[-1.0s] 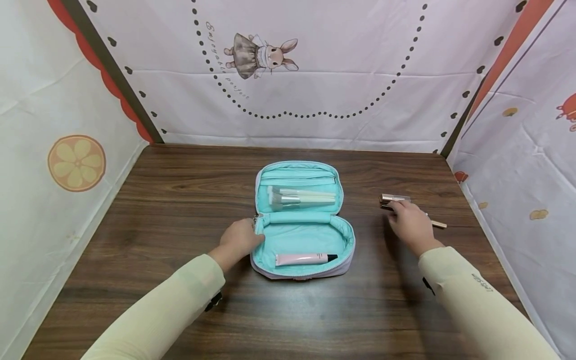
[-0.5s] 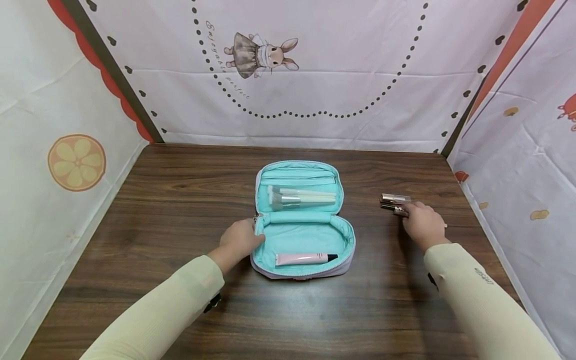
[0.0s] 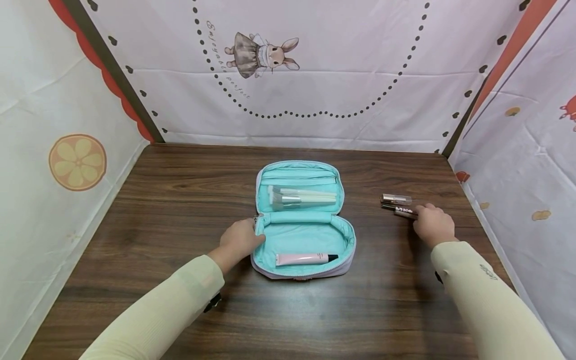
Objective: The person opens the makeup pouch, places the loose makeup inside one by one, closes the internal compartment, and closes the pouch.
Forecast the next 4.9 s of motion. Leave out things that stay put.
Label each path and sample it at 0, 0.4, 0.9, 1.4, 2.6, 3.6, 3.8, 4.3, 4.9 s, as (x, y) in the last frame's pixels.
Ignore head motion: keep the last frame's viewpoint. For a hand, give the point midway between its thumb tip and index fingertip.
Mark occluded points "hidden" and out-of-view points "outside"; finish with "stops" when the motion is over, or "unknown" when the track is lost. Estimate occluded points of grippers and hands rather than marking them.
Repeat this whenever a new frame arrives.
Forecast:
slim gold makeup pencil: (415, 217) (415, 219) (412, 221) (410, 221) (349, 218) (313, 240) (309, 245) (306, 249) (305, 252)
right hand: (415, 217) (416, 222) (413, 227) (407, 225) (342, 218) (307, 242) (304, 247) (300, 251) (300, 253)

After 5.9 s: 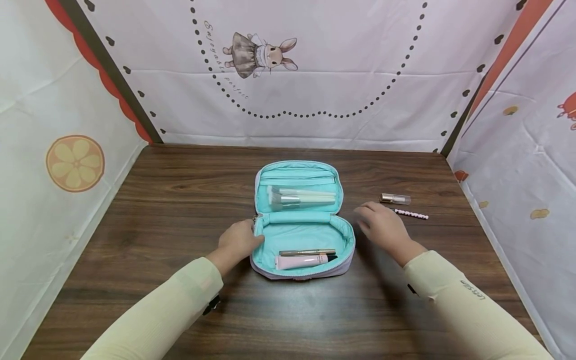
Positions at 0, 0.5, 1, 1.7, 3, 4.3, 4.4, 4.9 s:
pink patterned eyeliner with black cap: (405, 213) (405, 213) (388, 209) (393, 211) (363, 209) (306, 237) (304, 239) (298, 245)
right hand: (354, 217) (375, 214) (386, 212) (393, 213) (359, 209) (303, 238) (301, 240) (294, 247)

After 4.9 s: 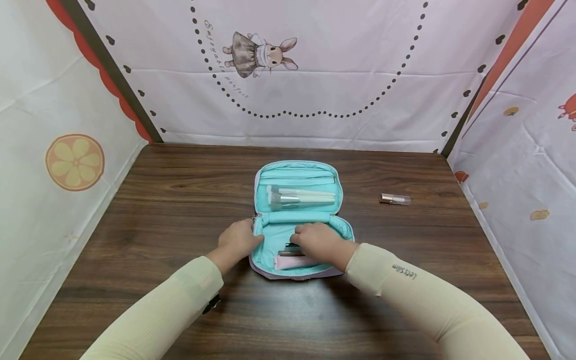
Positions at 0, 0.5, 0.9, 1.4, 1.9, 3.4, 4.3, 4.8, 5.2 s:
pink patterned eyeliner with black cap: (297, 245) (296, 247) (296, 250) (309, 250) stops
clear lip gloss with metallic cap: (395, 199) (395, 199) (395, 199) (395, 199) (395, 199) (391, 198) (389, 199) (377, 193) (356, 195)
right hand: (294, 247) (292, 251) (292, 252) (299, 244) (323, 221) (389, 198) (387, 198) (374, 192) (354, 196)

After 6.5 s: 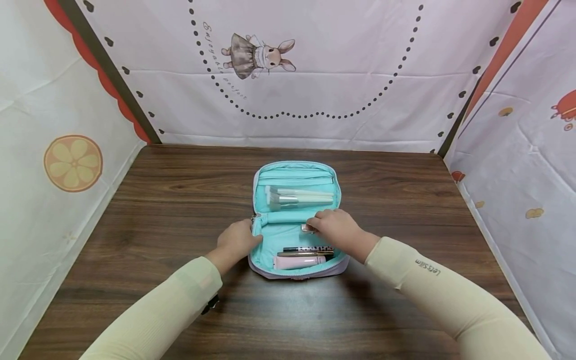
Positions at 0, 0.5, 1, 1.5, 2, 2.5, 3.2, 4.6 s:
clear lip gloss with metallic cap: (312, 228) (305, 238) (303, 243) (312, 244) stops
left hand: (252, 236) (252, 236) (252, 234) (252, 236) (256, 230) (260, 214) (281, 199) (326, 177)
right hand: (306, 232) (302, 243) (297, 244) (300, 233) (335, 194) stops

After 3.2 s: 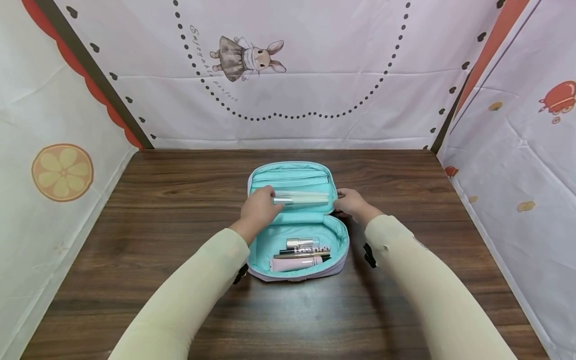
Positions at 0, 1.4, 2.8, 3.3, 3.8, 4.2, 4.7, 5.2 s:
left hand: (275, 201) (319, 177) (316, 181) (305, 183) (293, 187) (283, 189) (263, 189) (248, 192)

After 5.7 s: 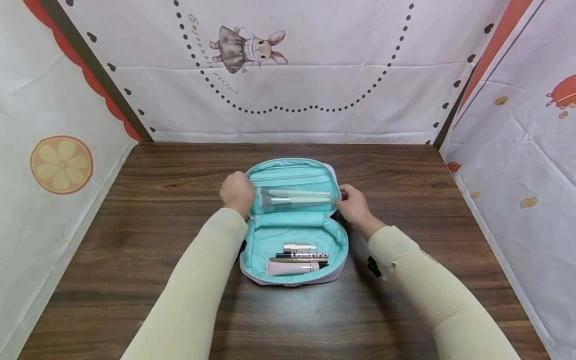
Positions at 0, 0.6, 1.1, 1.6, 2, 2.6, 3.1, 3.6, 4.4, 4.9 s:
lilac makeup pouch with turquoise lining: (294, 222) (294, 222) (294, 224) (294, 223) (293, 220) (292, 208) (291, 215) (290, 222) (290, 227) (291, 228)
left hand: (241, 187) (243, 188) (240, 190) (246, 205) (245, 205) (242, 192) (239, 195) (236, 200) (234, 206) (234, 214)
right hand: (331, 196) (332, 198) (332, 204) (330, 214) (327, 209) (329, 192) (328, 192) (331, 196) (331, 200) (334, 200)

